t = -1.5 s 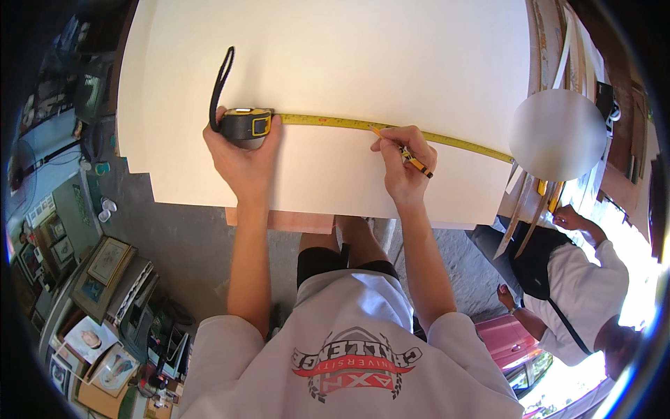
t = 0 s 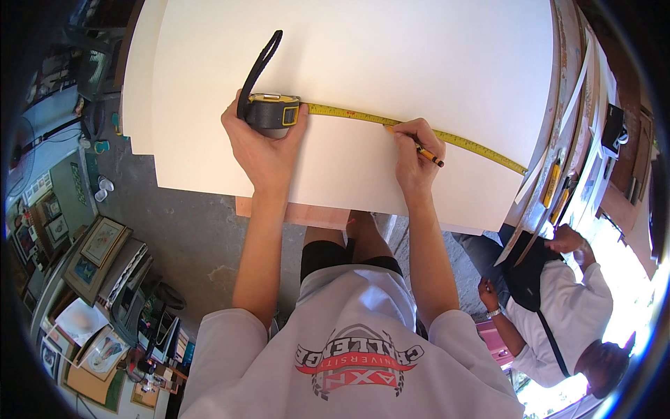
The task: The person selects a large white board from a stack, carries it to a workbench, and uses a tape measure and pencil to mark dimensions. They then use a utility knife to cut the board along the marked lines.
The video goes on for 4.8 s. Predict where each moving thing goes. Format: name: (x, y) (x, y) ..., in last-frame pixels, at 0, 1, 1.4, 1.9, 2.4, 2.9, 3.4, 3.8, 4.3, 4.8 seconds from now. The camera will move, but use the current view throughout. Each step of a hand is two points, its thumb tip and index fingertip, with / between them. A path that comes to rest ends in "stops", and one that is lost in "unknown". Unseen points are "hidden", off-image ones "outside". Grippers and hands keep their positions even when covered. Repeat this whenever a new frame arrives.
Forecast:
black and yellow tape measure: (273, 113) (271, 113) (272, 112) (268, 111) (267, 111) (264, 112) (269, 100) (257, 56) (392, 61) (568, 157)
yellow and black pencil: (421, 150) (419, 150) (418, 150) (450, 259) (593, 117) (458, 237) (526, 316) (521, 273) (558, 185) (573, 178)
left hand: (307, 108)/(245, 97) (305, 110)/(246, 99) (304, 109)/(244, 99) (292, 108)/(239, 100) (290, 106)/(238, 98) (289, 107)/(237, 101) (302, 94)/(252, 85) (295, 64)/(243, 42) (382, 77)/(352, 41) (541, 158)/(553, 127)
right hand: (402, 132)/(397, 135) (401, 133)/(397, 135) (401, 133)/(396, 136) (441, 229)/(449, 222) (584, 102)/(595, 95) (426, 246)/(439, 218) (534, 332)/(529, 292) (523, 274)/(522, 267) (550, 190)/(557, 186) (544, 189)/(547, 187)

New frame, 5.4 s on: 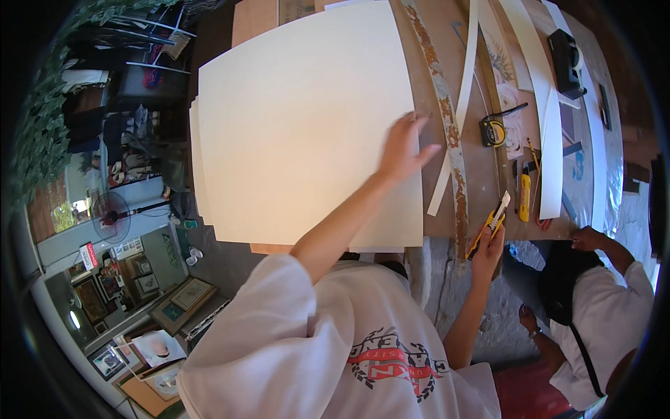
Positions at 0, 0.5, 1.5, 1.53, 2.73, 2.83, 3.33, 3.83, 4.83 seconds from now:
yellow utility knife: (491, 224) (424, 183) (497, 197) (497, 197) (489, 255) (492, 264) (407, 277) (365, 260) (419, 252)
large white board: (309, 131) (313, 133) (345, 133) (347, 131) (337, 133) (341, 134) (351, 129) (351, 133) (351, 136)
long rusty metal ruler: (447, 113) (447, 113) hidden hidden (481, 122) (506, 124) (430, 115) (363, 124) (415, 131)
left hand: (430, 147)/(418, 117) (231, 178)/(217, 182) (225, 171)/(225, 174) (230, 170)/(230, 172) (217, 170)/(215, 164) (222, 169)/(218, 162) (238, 159)/(233, 149) (243, 159)/(237, 150) (352, 244)/(357, 239)
right hand: (487, 227)/(485, 226) (421, 185)/(434, 181) (487, 197)/(499, 194) (489, 196)/(499, 193) (488, 251)/(496, 248) (494, 259)/(502, 256) (407, 273)/(417, 268) (368, 258)/(380, 253) (419, 248)/(430, 244)

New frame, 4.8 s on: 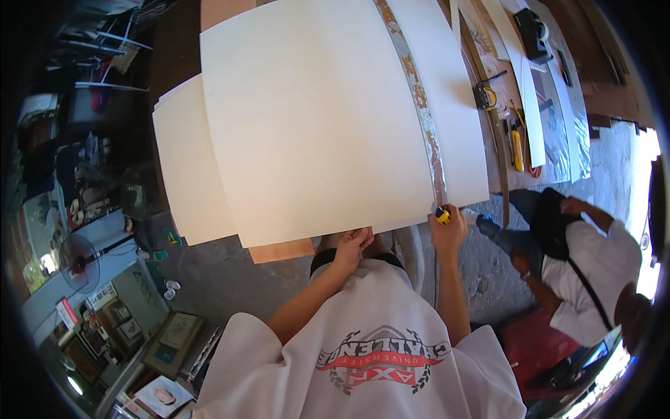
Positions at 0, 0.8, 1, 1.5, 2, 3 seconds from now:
yellow utility knife: (443, 216) (451, 224) (454, 222) (452, 218) (444, 227) (416, 217)
large white board: (340, 117) (321, 129) (321, 125) (317, 120) (326, 114) (374, 103)
long rusty metal ruler: (421, 100) (421, 87) (423, 80) (418, 85) (419, 88) (383, 87)
left hand: (363, 228)/(366, 222) (328, 252)/(329, 249) (336, 247)/(338, 244) (277, 242)/(277, 239) (221, 189)/(214, 195) (276, 176)/(264, 167)
right hand: (435, 214)/(445, 207) (442, 223)/(452, 214) (446, 221)/(455, 212) (442, 216)/(452, 207) (436, 226)/(447, 216) (414, 215)/(425, 204)

